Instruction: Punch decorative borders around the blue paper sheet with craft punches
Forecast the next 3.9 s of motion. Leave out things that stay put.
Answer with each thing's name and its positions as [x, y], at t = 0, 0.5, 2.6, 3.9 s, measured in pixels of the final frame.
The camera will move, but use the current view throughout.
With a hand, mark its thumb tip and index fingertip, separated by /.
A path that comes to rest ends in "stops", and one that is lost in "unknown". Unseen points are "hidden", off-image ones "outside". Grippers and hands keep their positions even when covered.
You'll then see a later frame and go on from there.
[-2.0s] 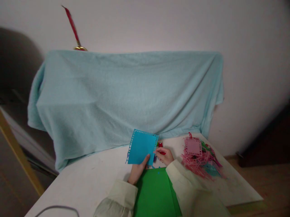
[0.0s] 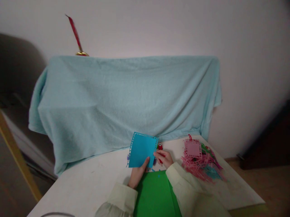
blue paper sheet: [143, 151] [143, 150] [139, 148] [135, 148]
left hand: [149, 158]/[146, 167] [148, 158]/[146, 167] [145, 156]/[144, 159] [142, 155]/[141, 165]
right hand: [156, 152]/[156, 157] [155, 154]/[155, 156] [158, 155]/[159, 148] [153, 164]/[149, 158]

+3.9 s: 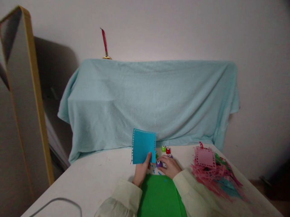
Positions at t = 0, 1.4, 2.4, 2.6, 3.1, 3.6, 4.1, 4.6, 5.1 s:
blue paper sheet: [144, 146] [134, 147] [145, 148] [144, 146] [144, 146] [144, 146] [147, 146] stops
lime green craft punch: [164, 149] [164, 149] [170, 145] [165, 147] [163, 151] [161, 151] [161, 153] [160, 154] [158, 155]
left hand: [150, 154]/[148, 165] [142, 151]/[143, 164] [151, 155]/[150, 167] [151, 154]/[149, 165] [151, 154]/[149, 163] [151, 154]/[150, 163] [153, 155]/[151, 165] stops
right hand: [160, 167]/[157, 160] [163, 156]/[163, 147] [169, 149]/[172, 139] [166, 151]/[166, 143] [162, 155]/[161, 147] [164, 152]/[161, 148] [163, 153]/[162, 150] [163, 153]/[162, 152] [159, 156]/[158, 154]

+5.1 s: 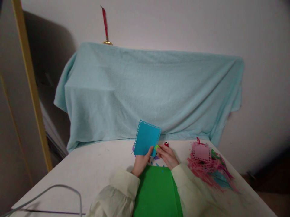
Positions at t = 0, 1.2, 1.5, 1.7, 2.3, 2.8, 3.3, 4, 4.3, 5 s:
blue paper sheet: [148, 139] [153, 139] [152, 140] [153, 139] [153, 140] [154, 139] [154, 140] [148, 138] stops
lime green craft punch: [157, 148] [157, 150] [157, 150] [158, 150] [159, 150] [158, 150] [158, 149] [162, 147] [164, 146] [166, 147]
right hand: [158, 149]/[157, 147] [156, 152]/[157, 152] [155, 153]/[156, 152] [156, 153]/[156, 152] [157, 151]/[158, 151] [156, 153]/[158, 153] [156, 151]/[159, 153] [165, 142]/[160, 147] [168, 142]/[161, 147] [167, 142]/[164, 148]

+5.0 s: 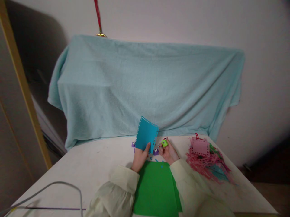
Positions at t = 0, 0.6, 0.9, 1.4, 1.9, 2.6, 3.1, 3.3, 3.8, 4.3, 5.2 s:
blue paper sheet: [146, 134] [147, 134] [147, 134] [148, 135] [146, 134] [148, 129] [147, 131] [150, 132] stops
lime green craft punch: [164, 143] [165, 142] [165, 142] [168, 139] [169, 138] [169, 136] [169, 138] [168, 141] [165, 143] stops
left hand: [149, 144]/[148, 149] [149, 144]/[148, 150] [149, 144]/[149, 148] [151, 143]/[151, 147] [150, 142]/[151, 145] [155, 139]/[154, 150] [155, 141]/[153, 150] [157, 144]/[155, 149] [155, 144]/[155, 148] [155, 145]/[155, 143] [155, 144]/[156, 146]
right hand: [166, 138]/[162, 143] [167, 138]/[161, 142] [168, 138]/[162, 141] [170, 136]/[166, 138] [172, 135]/[166, 135] [172, 134]/[168, 137] [171, 135]/[166, 139] [169, 137]/[166, 142] [165, 140]/[165, 145] stops

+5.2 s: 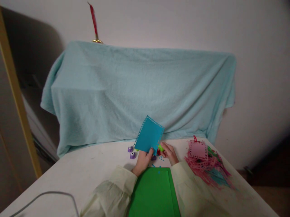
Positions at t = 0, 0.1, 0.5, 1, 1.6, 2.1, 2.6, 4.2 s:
right hand: [163, 143]/[161, 150] [163, 143]/[161, 150] [163, 143]/[162, 149] [162, 143]/[161, 150] [158, 148]/[159, 152] [156, 150]/[156, 150] [156, 150]/[157, 151] [157, 147]/[157, 151]

